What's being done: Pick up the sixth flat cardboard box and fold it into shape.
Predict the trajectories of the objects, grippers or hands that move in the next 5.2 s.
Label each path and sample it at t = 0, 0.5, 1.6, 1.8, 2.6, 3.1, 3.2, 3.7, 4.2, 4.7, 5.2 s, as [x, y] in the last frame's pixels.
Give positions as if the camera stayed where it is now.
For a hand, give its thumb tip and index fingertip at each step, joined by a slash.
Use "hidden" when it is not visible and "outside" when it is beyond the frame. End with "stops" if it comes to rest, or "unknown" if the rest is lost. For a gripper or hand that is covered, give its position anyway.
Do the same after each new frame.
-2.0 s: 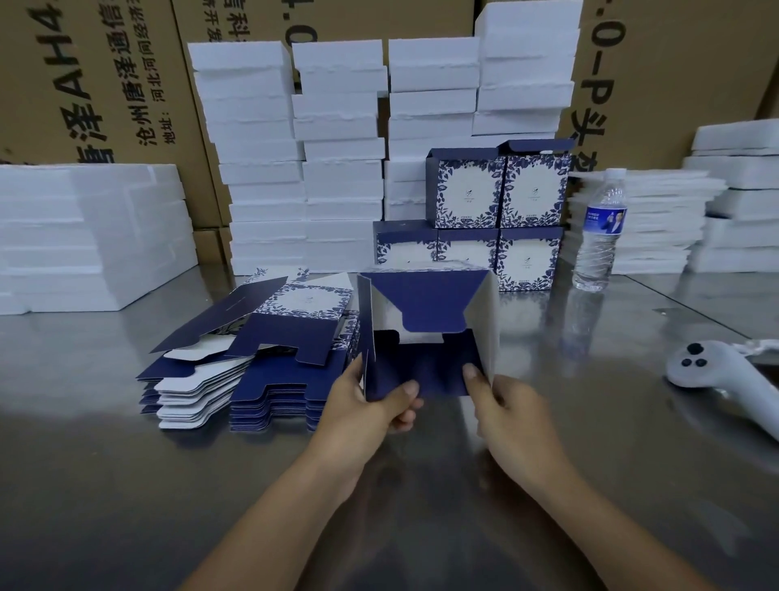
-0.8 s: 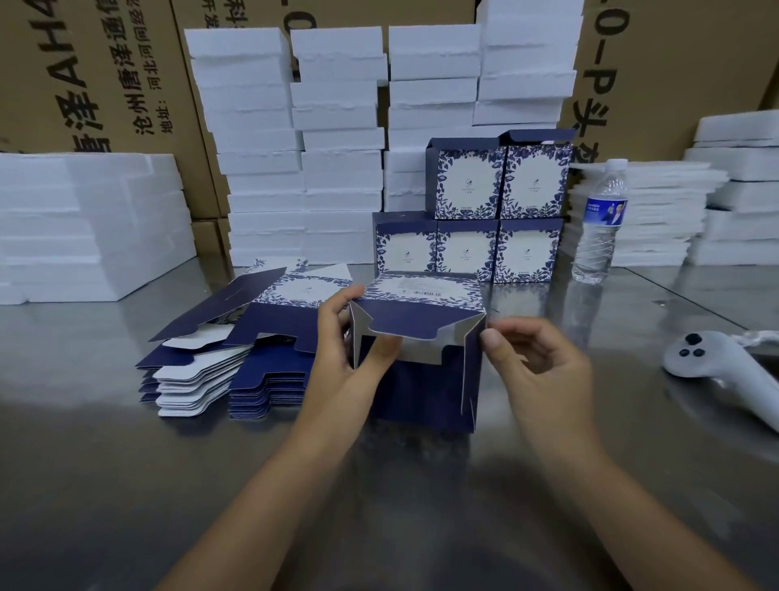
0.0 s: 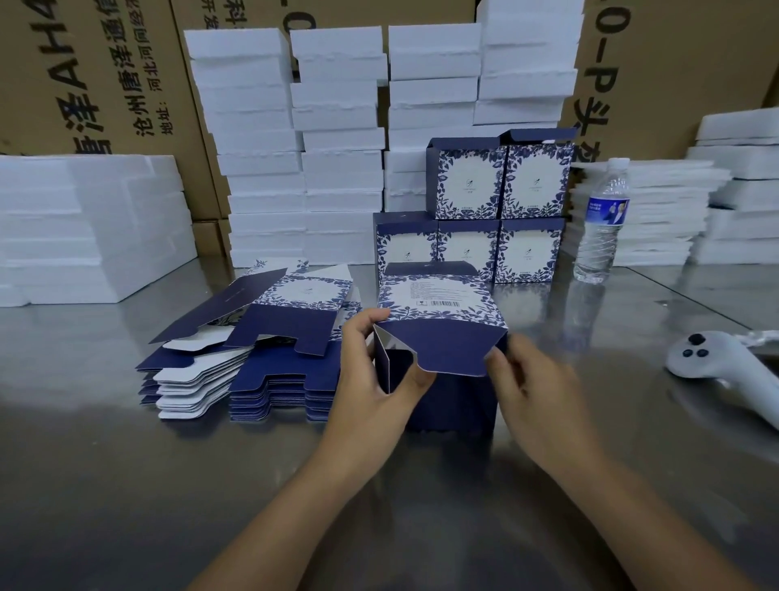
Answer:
navy floral cardboard box: [438, 346] [433, 344] [400, 334] [403, 334] [427, 340] [478, 358] [476, 358] [444, 360] [440, 359] [444, 351] [447, 350]
left hand: [449, 361]/[400, 307] [435, 354]/[389, 306] [354, 306]/[344, 291] [355, 306]/[345, 292] [389, 326]/[374, 294] [439, 354]/[423, 293] [443, 368]/[434, 304] [407, 349]/[390, 354] [383, 340]/[386, 356] [396, 351]/[388, 371] [400, 373]/[391, 384]
right hand: [485, 349]/[495, 373] [476, 357]/[498, 391] [463, 371]/[487, 403] [468, 364]/[488, 388] [465, 343]/[481, 299] [526, 305]/[518, 311] [513, 309]/[513, 319] [477, 338]/[469, 335] [478, 332]/[462, 326] [482, 332]/[462, 323] [487, 333]/[463, 322]

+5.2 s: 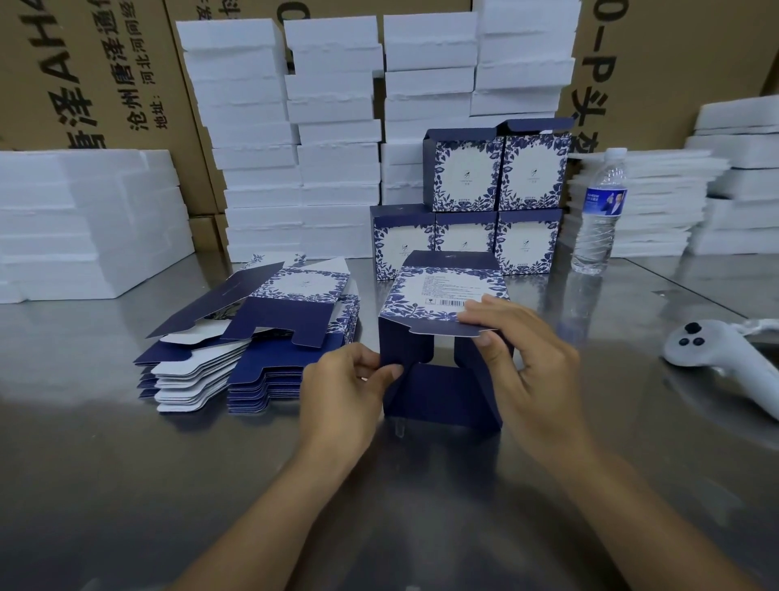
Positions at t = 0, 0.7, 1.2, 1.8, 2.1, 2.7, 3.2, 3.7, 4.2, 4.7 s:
left hand: [397, 363]/[388, 375] [393, 397]/[384, 391] [382, 400]/[384, 391] [386, 310]/[395, 276] [417, 347]/[421, 308] [421, 345]/[424, 335] [422, 343]/[426, 333] [401, 333]/[407, 327] [390, 332]/[400, 331] [379, 328]/[390, 331]
right hand: [482, 322]/[459, 312] [483, 320]/[460, 311] [481, 321]/[460, 310] [487, 316]/[460, 316] [459, 333]/[458, 304] [455, 331]/[447, 323] [467, 331]/[467, 323] [466, 332]/[469, 313] [478, 336]/[474, 321] [494, 327]/[480, 316]

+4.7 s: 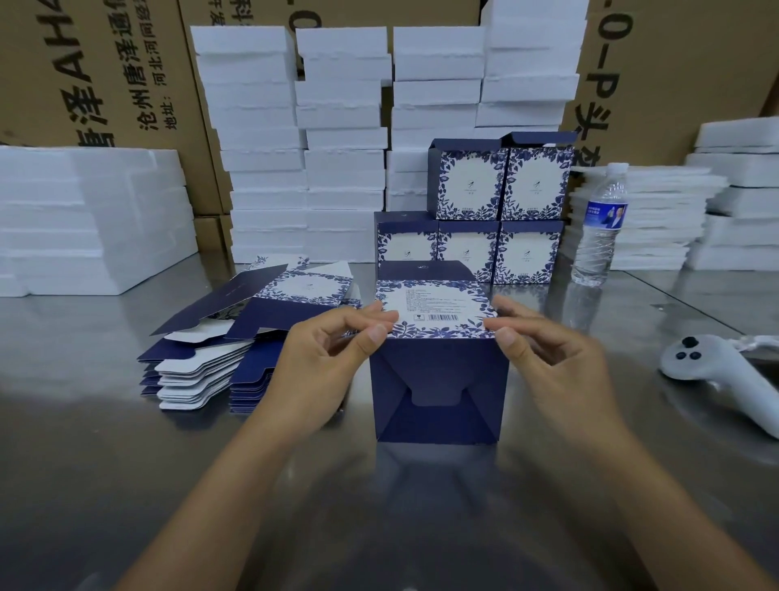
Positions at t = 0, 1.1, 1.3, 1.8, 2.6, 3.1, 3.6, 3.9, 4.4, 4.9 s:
navy floral cardboard box: [437, 351] [454, 358] [452, 358] [447, 360] [463, 326] [455, 340] [439, 293] [430, 291] [453, 296] [430, 302]
left hand: [383, 333]/[394, 336] [426, 357]/[397, 282] [418, 343]/[390, 276] [372, 311]/[390, 282] [411, 313]/[410, 305] [384, 324]/[385, 296] [383, 309]/[382, 280] [376, 306]/[349, 251] [395, 316]/[376, 254] [369, 309]/[349, 261]
right hand: [496, 335]/[482, 324] [455, 357]/[502, 307] [453, 356]/[493, 296] [496, 313]/[475, 329] [440, 364]/[547, 262] [453, 344]/[474, 329] [402, 375]/[403, 358] [434, 346]/[418, 327] [386, 346]/[393, 328] [362, 340]/[381, 371]

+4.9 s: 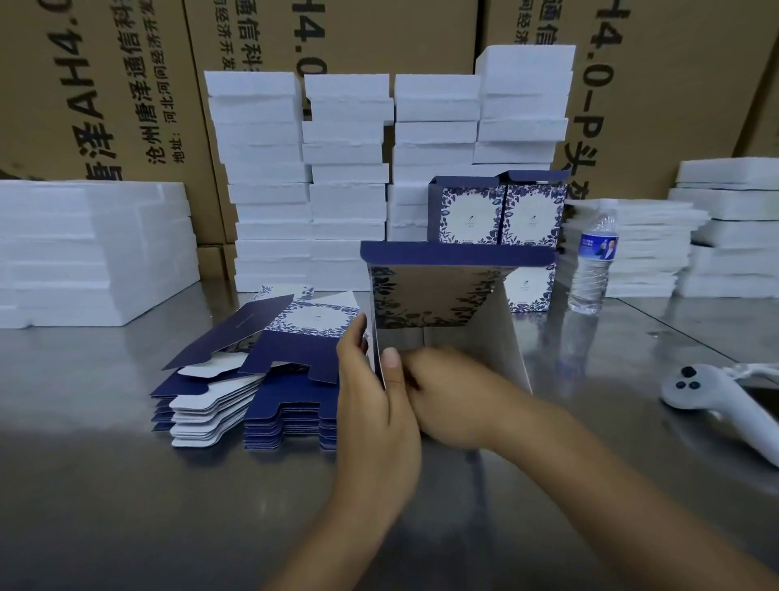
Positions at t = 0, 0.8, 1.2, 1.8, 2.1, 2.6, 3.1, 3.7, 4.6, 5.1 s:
navy floral cardboard box: [448, 341] [469, 370] [474, 382] [475, 385] [472, 387] [463, 386] [456, 384] [459, 393] [472, 406] [467, 432]
left hand: [395, 351]/[369, 302] [444, 365]/[439, 310] [437, 359]/[437, 364] [437, 367]/[436, 385] [426, 363]/[419, 375] [406, 358]/[403, 370] [398, 357]/[402, 361] [413, 362]/[429, 378] [429, 388]/[410, 311] [400, 375]/[409, 301]
right hand: [381, 377]/[401, 408] [533, 363]/[504, 361] [526, 342]/[504, 323] [469, 365]/[470, 378] [487, 363]/[487, 381] [506, 361]/[507, 383] [514, 357]/[510, 376] [533, 355]/[517, 327] [529, 346]/[505, 356] [521, 345]/[491, 371]

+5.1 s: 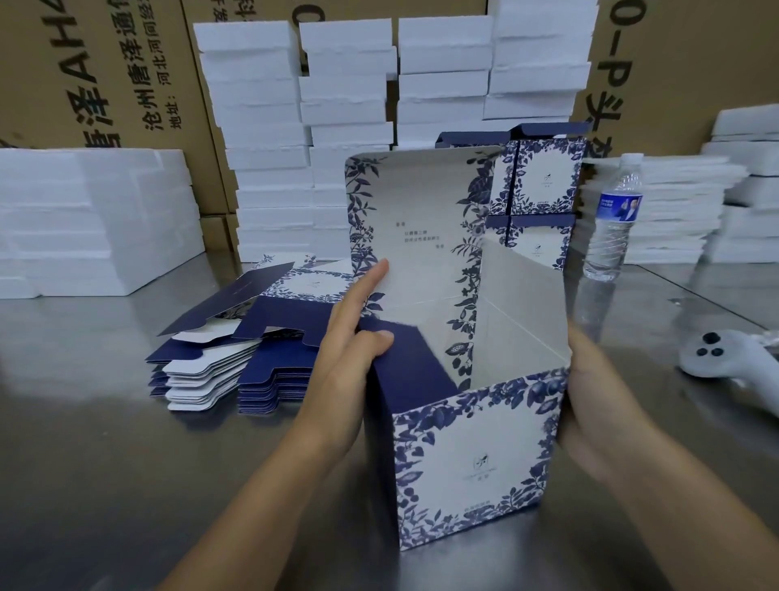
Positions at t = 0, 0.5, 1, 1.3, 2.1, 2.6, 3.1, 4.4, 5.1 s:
navy floral cardboard box: [460, 396] [463, 388] [460, 381] [457, 384] [464, 393] [459, 390] [465, 392] [479, 424] [491, 451]
left hand: [389, 336]/[400, 257] [381, 311]/[392, 256] [383, 307]/[386, 255] [383, 316]/[392, 257] [385, 325]/[404, 270] [382, 325]/[408, 276] [387, 323]/[409, 276] [405, 320]/[399, 312] [419, 332]/[428, 317]
right hand: [524, 304]/[488, 332] [496, 338]/[483, 291] [511, 335]/[555, 369] [507, 344]/[552, 368] [483, 309]/[502, 332] [478, 303]/[489, 311] [482, 302]/[494, 309] [504, 280]/[493, 302] [446, 324]/[454, 330]

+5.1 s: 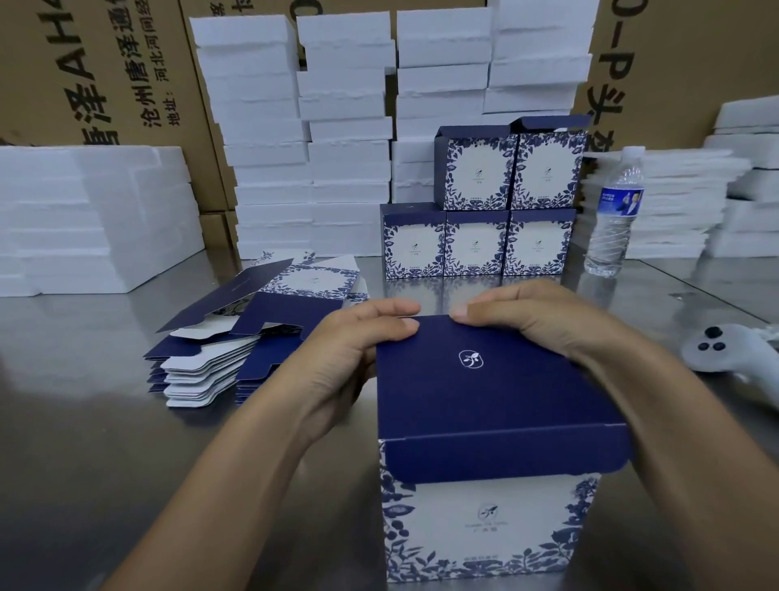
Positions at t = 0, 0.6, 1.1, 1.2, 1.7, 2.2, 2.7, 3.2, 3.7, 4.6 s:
navy floral cardboard box: [489, 446] [480, 438] [480, 436] [479, 436] [476, 434] [481, 434] [486, 436] [469, 417] [438, 355] [437, 354]
left hand: [417, 327]/[426, 311] [446, 314]/[439, 320] [425, 307]/[427, 328] [418, 309]/[416, 333] [409, 301]/[392, 328] [398, 298]/[377, 332] [393, 298]/[361, 332] [389, 274]/[374, 313] [426, 316]/[423, 310] [416, 317]/[413, 313]
right hand: [444, 318]/[452, 324] [447, 317]/[453, 323] [466, 311]/[470, 325] [465, 311]/[469, 328] [469, 307]/[473, 322] [496, 303]/[492, 324] [495, 299]/[486, 313] [483, 393]/[476, 355] [445, 326]/[443, 306] [468, 311]/[466, 314]

